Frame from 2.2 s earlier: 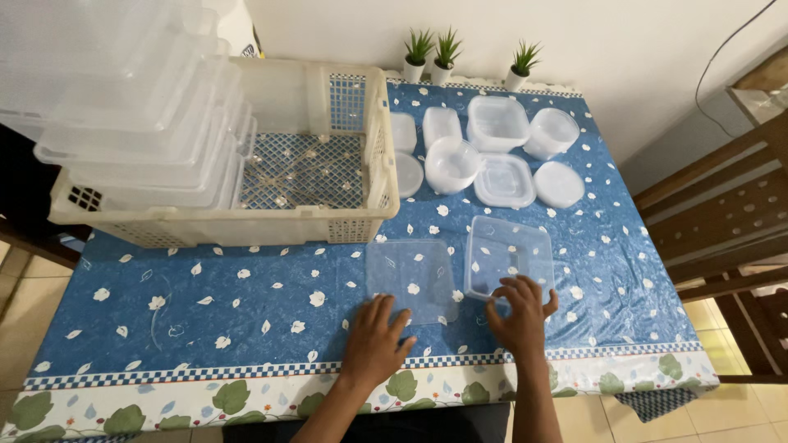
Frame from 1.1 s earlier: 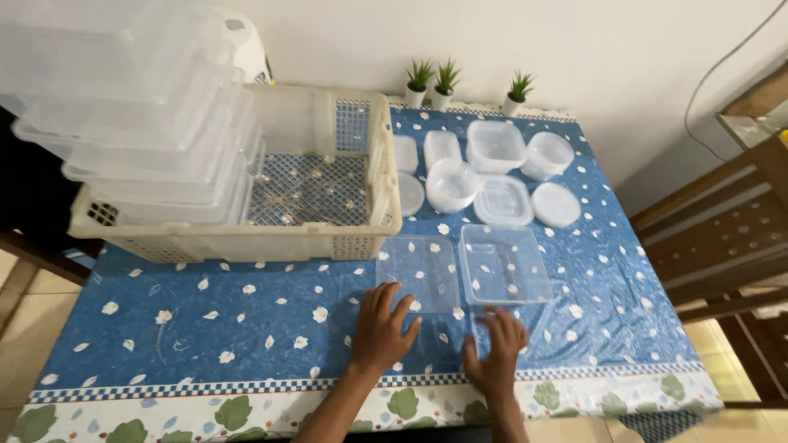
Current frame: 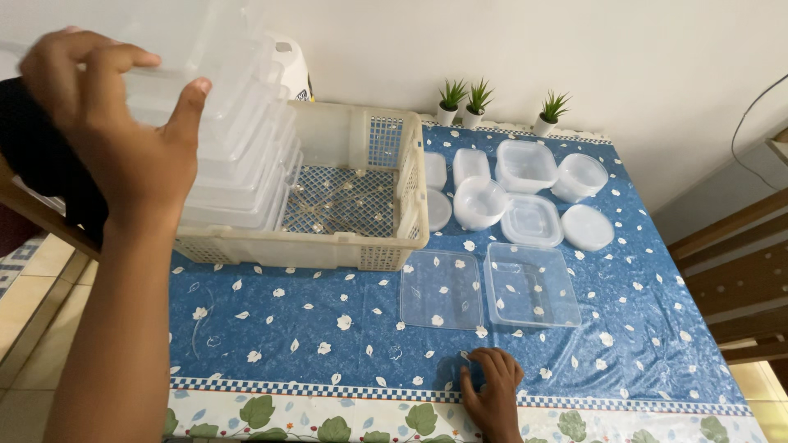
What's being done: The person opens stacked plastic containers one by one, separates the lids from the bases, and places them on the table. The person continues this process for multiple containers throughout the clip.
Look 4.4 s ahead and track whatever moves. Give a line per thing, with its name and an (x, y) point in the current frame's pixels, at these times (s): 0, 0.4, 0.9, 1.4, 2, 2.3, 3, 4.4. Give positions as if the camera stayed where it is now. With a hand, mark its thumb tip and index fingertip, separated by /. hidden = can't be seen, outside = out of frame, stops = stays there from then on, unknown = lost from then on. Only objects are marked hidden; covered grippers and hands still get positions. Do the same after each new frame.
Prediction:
clear square plastic lid: (129, 31) (367, 230) (444, 368) (440, 368) (413, 398) (415, 404) (437, 420) (433, 341)
clear square container base: (148, 62) (391, 240) (463, 382) (459, 382) (440, 413) (445, 419) (458, 415) (438, 346)
left hand: (193, 105)/(154, 86) (355, 361)/(299, 341) (434, 404)/(417, 404) (420, 381)/(418, 376) (449, 430)/(412, 426) (430, 424)/(404, 422) (397, 314)/(395, 352) (395, 263)/(387, 291)
right hand: (465, 370)/(470, 358) (459, 377)/(483, 349) outside/(502, 336) (444, 435)/(492, 344) outside/(446, 366) outside/(436, 366) outside/(445, 351) (479, 301)/(415, 294)

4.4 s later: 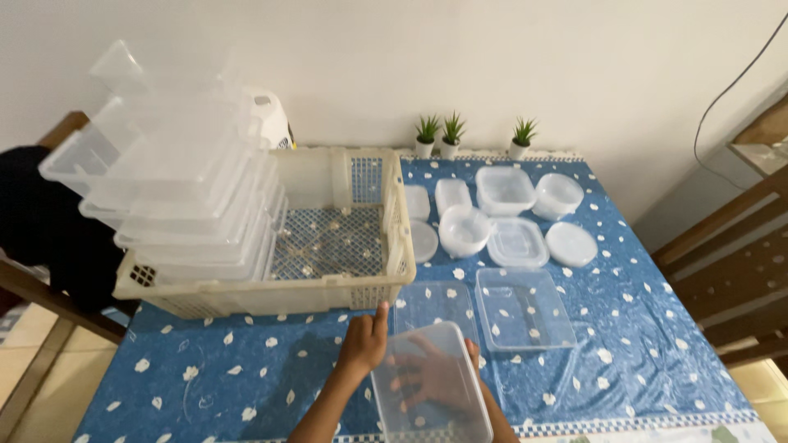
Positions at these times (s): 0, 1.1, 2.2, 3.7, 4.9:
clear square plastic lid: (428, 384) (425, 363) (436, 390) (427, 392) (345, 433)
clear square container base: (433, 389) (429, 367) (440, 395) (435, 400) (553, 341)
left hand: (385, 305)/(380, 334) (389, 306)/(378, 342) (408, 311)/(389, 343) (480, 310)/(452, 340) outside
right hand: (470, 337)/(407, 336) (466, 333)/(405, 334) (471, 336)/(405, 340) (462, 330)/(413, 333) (610, 393)/(585, 308)

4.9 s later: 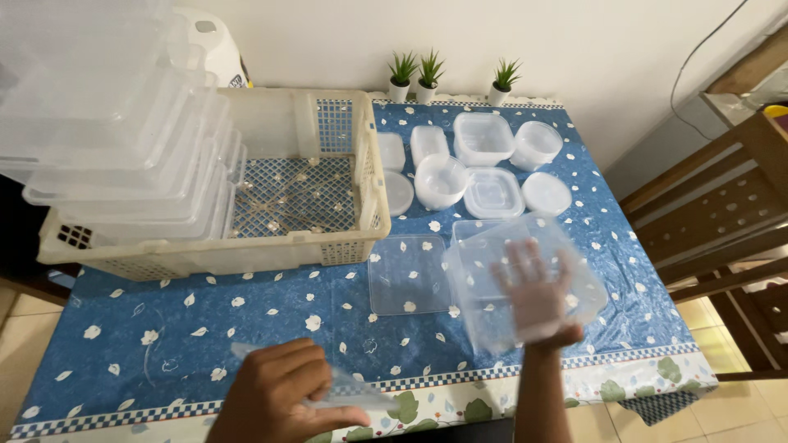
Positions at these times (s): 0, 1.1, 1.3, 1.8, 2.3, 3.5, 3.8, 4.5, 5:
clear square plastic lid: (318, 379) (404, 300) (403, 297) (408, 289) (416, 288) (410, 268) stops
clear square container base: (526, 283) (509, 254) (509, 253) (498, 256) (496, 259) (493, 255) stops
clear square plastic lid: hidden hidden hidden hidden hidden (76, 82) (76, 82) (65, 78) (325, 215)
clear square container base: hidden hidden hidden hidden hidden (93, 109) (93, 109) (88, 104) (349, 223)
left hand: (368, 428)/(310, 401) (432, 364)/(399, 347) (421, 362)/(397, 343) (409, 351)/(397, 335) (410, 335)/(403, 323) (409, 310)/(401, 299) (408, 301)/(395, 291) (128, 132)/(110, 118) (345, 340)/(327, 335)
right hand: (579, 331)/(560, 251) (551, 285)/(578, 256) (533, 276)/(569, 245) (539, 289)/(548, 281) (536, 285)/(537, 280) (499, 292)/(523, 291) (499, 288)/(525, 282) (546, 288)/(548, 276) (512, 312)/(546, 298)

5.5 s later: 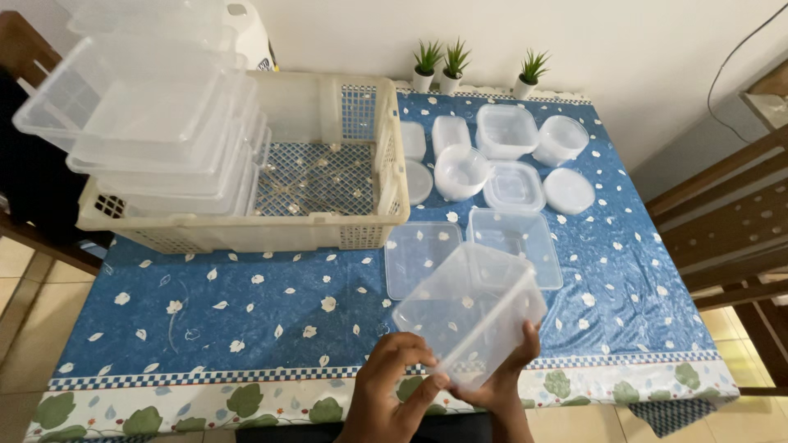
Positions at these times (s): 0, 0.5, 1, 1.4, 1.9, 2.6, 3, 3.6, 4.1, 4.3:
clear square plastic lid: (458, 308) (431, 292) (357, 286) (358, 296) (401, 288) (429, 264) (430, 261) stops
clear square container base: (478, 320) (466, 346) (507, 360) (567, 266) (515, 246) stops
left hand: (445, 379)/(430, 364) (389, 338)/(386, 338) (312, 301)/(317, 295) (315, 308)/(318, 301) (364, 314)/(365, 312) (401, 301)/(397, 300) (402, 307)/(386, 287) (402, 304)/(393, 295) (358, 267)/(350, 266) (267, 196)/(251, 187)
right hand: (443, 378)/(528, 319) (463, 408)/(524, 331) (557, 352)/(565, 307) (590, 314)/(633, 266) (570, 288)/(563, 254) (583, 283)/(577, 262) (585, 283)/(577, 263) (568, 282)/(570, 264) (550, 276)/(561, 264) (554, 277)/(561, 264)

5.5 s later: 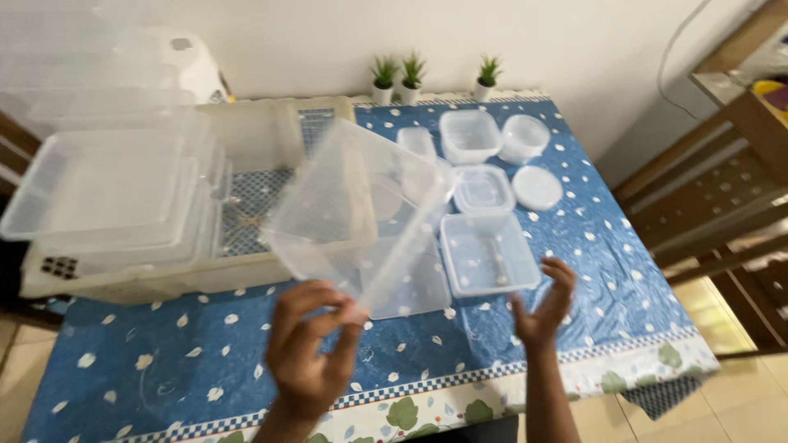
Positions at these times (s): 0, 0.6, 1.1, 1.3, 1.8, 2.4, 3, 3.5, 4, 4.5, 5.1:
clear square plastic lid: (348, 212) (511, 265) (496, 256) (473, 251) (387, 278) (400, 285) (398, 275) (399, 275) (397, 278) (400, 277) (394, 282)
clear square container base: (362, 223) (533, 284) (545, 302) (566, 294) (547, 246) (499, 245) (487, 251) (490, 249) (486, 249) (486, 253) (481, 260)
left hand: (365, 312)/(351, 313) (487, 324)/(471, 310) (468, 273)/(465, 280) (442, 252)/(441, 254) (358, 287)/(363, 291) (366, 321)/(372, 321) (360, 306)/(367, 311) (376, 319)/(352, 298) (376, 328)/(364, 298) (382, 326)/(367, 299) (220, 264)/(203, 257)
right hand: (510, 290)/(547, 266) (476, 331)/(593, 281) (508, 357)/(617, 293) (545, 368)/(646, 294) (557, 286)/(558, 237) (543, 285)/(558, 246) (508, 285)/(549, 250) (502, 286)/(543, 256) (509, 285)/(535, 263) (519, 283)/(532, 260) (561, 276)/(543, 270)

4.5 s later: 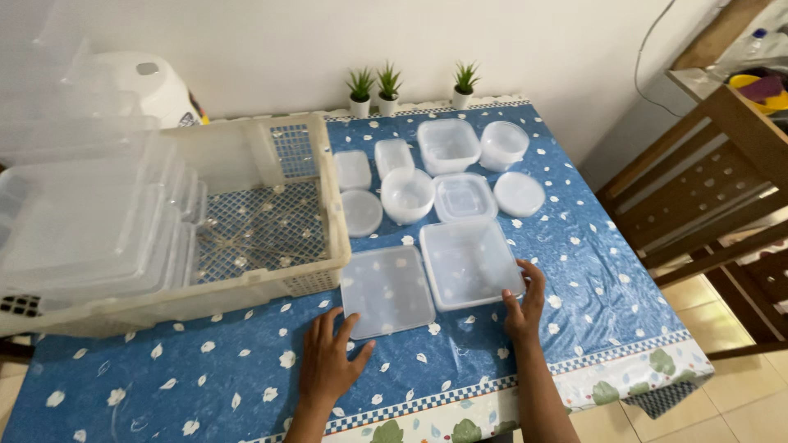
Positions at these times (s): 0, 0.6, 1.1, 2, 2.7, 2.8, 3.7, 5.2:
clear square container with lid: (76, 228) (76, 228) (48, 221) (403, 366) (397, 400) (397, 400) (400, 422) (406, 440)
left hand: (371, 343)/(354, 316) (193, 294)/(175, 288) (108, 266)/(96, 264) (382, 423)/(366, 414) (415, 423)/(376, 427) (413, 429)/(374, 431) outside/(382, 442) (381, 432)/(369, 404)
right hand: (507, 290)/(520, 264) (550, 278)/(533, 273) (550, 279)/(531, 273) outside/(446, 329) (417, 437)/(409, 335) (417, 434)/(408, 335) (423, 440)/(379, 360) (425, 410)/(396, 348)

